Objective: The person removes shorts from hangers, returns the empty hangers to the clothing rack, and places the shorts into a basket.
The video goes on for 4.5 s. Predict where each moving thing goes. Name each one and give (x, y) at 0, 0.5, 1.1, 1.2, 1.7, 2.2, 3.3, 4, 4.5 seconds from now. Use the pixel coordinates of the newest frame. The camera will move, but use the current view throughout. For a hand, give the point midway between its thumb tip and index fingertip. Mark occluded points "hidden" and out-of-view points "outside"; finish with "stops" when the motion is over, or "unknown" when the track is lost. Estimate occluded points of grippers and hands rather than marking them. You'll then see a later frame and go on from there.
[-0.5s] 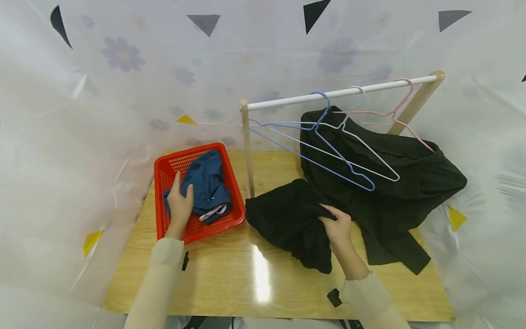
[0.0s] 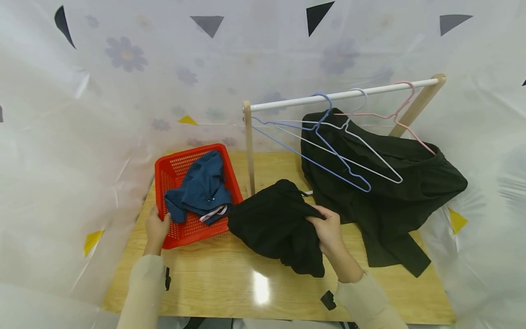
black shorts: (279, 226) (246, 210) (195, 172) (195, 176) (211, 200) stops
left hand: (164, 209) (161, 216) (161, 217) (162, 216) (161, 216) (161, 216) (237, 156) (256, 152) (254, 152)
right hand: (306, 213) (278, 195) (225, 162) (222, 165) (226, 196) (248, 201) (397, 191) (438, 149) (430, 163)

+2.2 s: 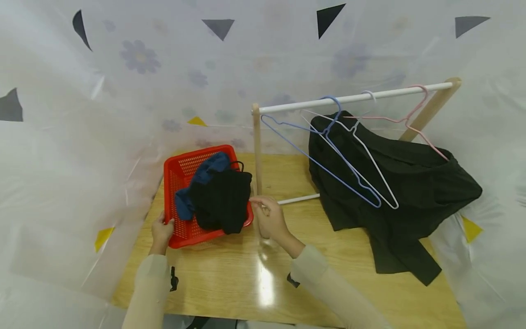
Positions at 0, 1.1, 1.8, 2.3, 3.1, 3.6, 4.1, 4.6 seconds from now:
dark green shorts: (391, 190) (391, 190) (393, 189) (392, 189) (404, 190) (408, 205) (395, 219) (380, 239)
pink hanger: (404, 125) (404, 125) (404, 125) (402, 126) (422, 119) (435, 157) (425, 186) (406, 226)
left hand: (169, 215) (244, 157) (263, 154) stops
right hand: (254, 203) (407, 197) (452, 155) (442, 169) (474, 171) (483, 218) (466, 250) (447, 281)

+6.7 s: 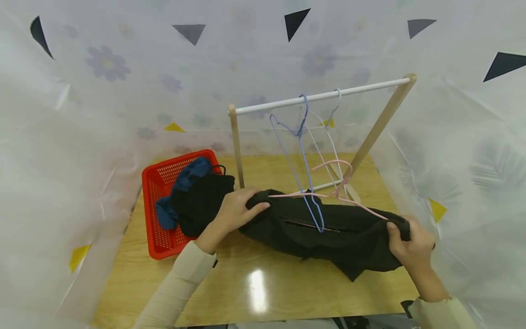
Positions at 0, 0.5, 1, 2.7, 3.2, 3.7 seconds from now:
dark green shorts: (327, 231) (322, 229) (326, 229) (319, 244) (305, 248) (299, 248)
pink hanger: (334, 203) (332, 200) (316, 198) (307, 212) (313, 230) (318, 233)
left hand: (268, 201) (271, 201) (260, 199) (252, 213) (259, 222) (262, 225)
right hand: (397, 226) (394, 217) (406, 215) (417, 260) (354, 245) unknown

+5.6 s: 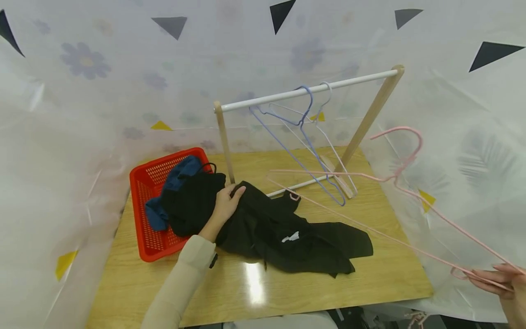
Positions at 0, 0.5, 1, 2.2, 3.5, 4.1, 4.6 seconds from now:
pink hanger: hidden hidden (426, 142) (350, 133) (343, 130) stops
left hand: (246, 188) (230, 169) (228, 153) (232, 154) stops

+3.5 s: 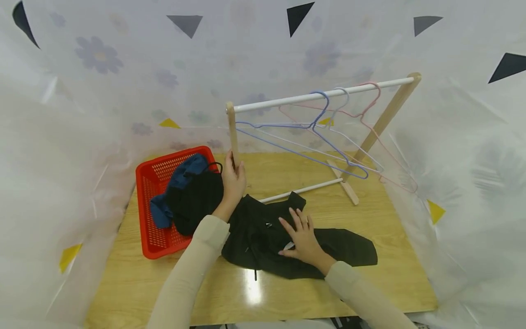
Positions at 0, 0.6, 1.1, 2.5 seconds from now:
right hand: (286, 229) (289, 236) (290, 242) unknown

